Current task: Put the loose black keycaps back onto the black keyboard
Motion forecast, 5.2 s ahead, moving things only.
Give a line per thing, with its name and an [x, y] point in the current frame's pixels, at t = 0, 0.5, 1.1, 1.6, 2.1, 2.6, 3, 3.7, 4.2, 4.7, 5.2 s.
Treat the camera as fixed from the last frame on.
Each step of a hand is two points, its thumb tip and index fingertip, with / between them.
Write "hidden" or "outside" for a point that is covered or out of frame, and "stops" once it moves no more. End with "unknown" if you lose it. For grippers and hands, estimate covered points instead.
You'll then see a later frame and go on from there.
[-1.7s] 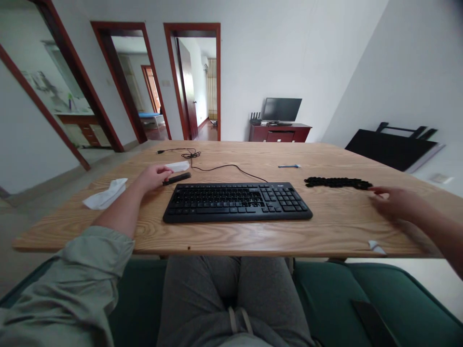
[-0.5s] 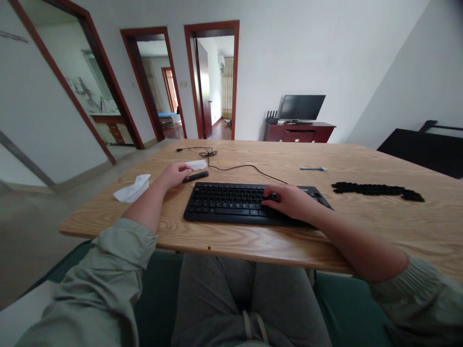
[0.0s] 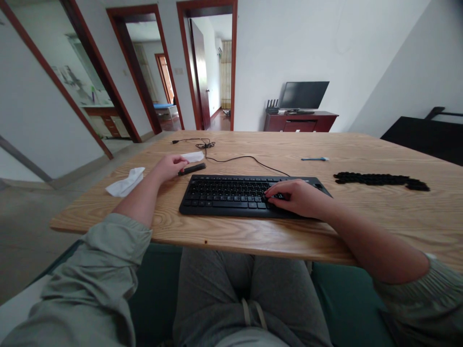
black keycap: hidden hidden hidden hidden hidden hidden [413, 185] [322, 174] [260, 176] [259, 179] [239, 161]
left hand: [189, 164]/[189, 166] [189, 164]/[189, 166] [188, 163]/[189, 166] [189, 164]/[190, 166] [190, 164]/[190, 165] [188, 164]/[188, 165] [187, 165]/[186, 164] [219, 159]/[219, 158] [258, 182]/[261, 174] [258, 185]/[261, 176] [240, 170]/[240, 161]
right hand: [273, 201]/[265, 200] [268, 201]/[264, 200] [274, 206]/[262, 204] [276, 206]/[262, 202] [296, 190]/[282, 184] unknown

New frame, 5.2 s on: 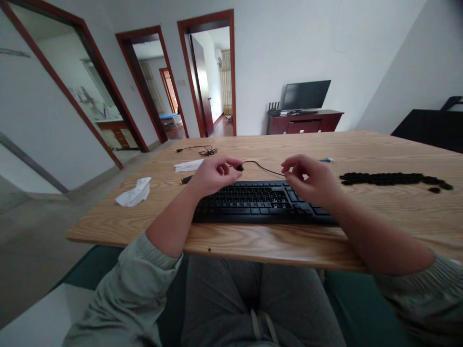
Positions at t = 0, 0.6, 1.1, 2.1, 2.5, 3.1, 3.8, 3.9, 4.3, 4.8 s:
black keycap: [239, 168] [215, 181] [211, 183] [205, 189] stops
left hand: [241, 176]/[241, 168] [216, 186]/[215, 181] [211, 185]/[212, 180] [203, 191]/[206, 188] stops
right hand: [286, 176]/[283, 171] [289, 178]/[285, 176] [292, 176]/[289, 175] [290, 179]/[287, 178] stops

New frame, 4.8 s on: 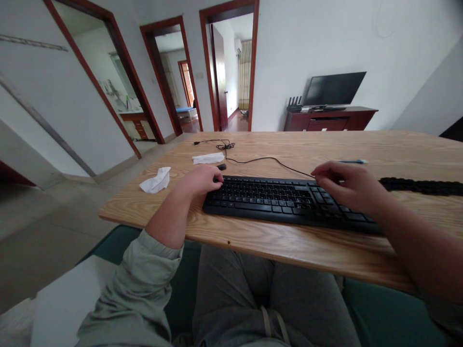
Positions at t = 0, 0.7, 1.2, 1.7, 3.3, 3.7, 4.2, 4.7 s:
black keycap: outside outside outside outside outside [320, 161] [286, 174] [283, 182]
left hand: [221, 184]/[222, 183] [220, 185]/[222, 184] [219, 183]/[221, 183] [218, 183]/[221, 182] [213, 176]/[222, 172] [211, 184]/[223, 184] [267, 186]/[273, 172] [281, 190]/[283, 182]
right hand: [317, 180]/[315, 179] [332, 181]/[327, 180] [354, 178]/[350, 179] [354, 178]/[349, 177] [455, 183]/outside [323, 162]/[318, 159] [292, 175]/[289, 172] [285, 178]/[282, 180]

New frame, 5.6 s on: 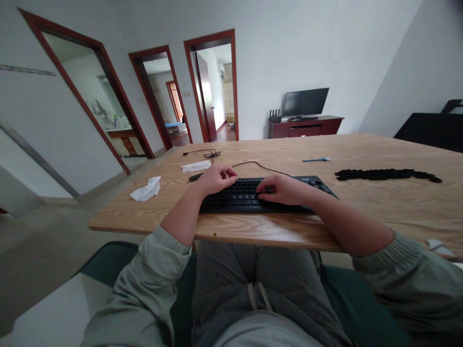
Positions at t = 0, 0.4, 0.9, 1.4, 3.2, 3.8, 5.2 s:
black keycap: [258, 193] [252, 172] [240, 174] [212, 181] hidden hidden hidden
left hand: [239, 181]/[238, 180] [253, 176]/[249, 172] [243, 177]/[243, 167] [214, 187]/[214, 187] [194, 173]/[198, 173] [198, 172]/[201, 174] [269, 186]/[275, 184]
right hand: [260, 196]/[257, 195] [253, 172]/[253, 174] [255, 179]/[254, 179] [266, 177]/[263, 176] unknown

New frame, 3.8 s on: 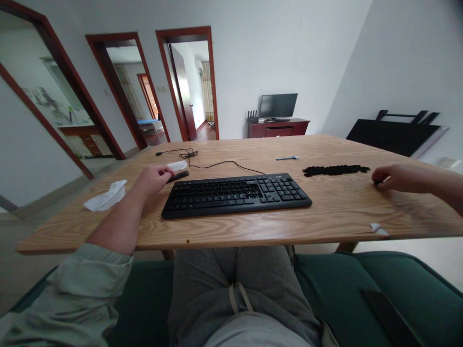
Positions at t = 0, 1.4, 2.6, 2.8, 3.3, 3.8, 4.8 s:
left hand: [171, 175]/[175, 177] [244, 186]/[251, 184] [253, 181]/[254, 178] [254, 181]/[256, 179] [251, 184]/[253, 181] [251, 186]/[254, 186] [245, 188]/[254, 191]

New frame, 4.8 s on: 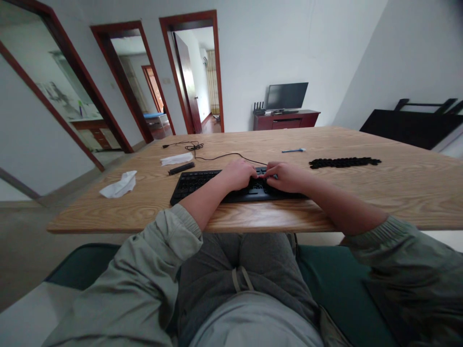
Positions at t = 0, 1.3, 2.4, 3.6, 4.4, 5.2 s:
black keycap: [259, 176] [265, 164] [202, 174] [199, 178] hidden hidden
left hand: [249, 178]/[258, 181] [262, 168]/[265, 162] [202, 177]/[198, 177] [198, 179]/[199, 182] [190, 178]/[202, 180] [174, 156]/[181, 155]
right hand: [269, 180]/[261, 181] [269, 151]/[257, 145] [279, 160]/[280, 161] [278, 168]/[278, 170] [354, 150]/[354, 150] unknown

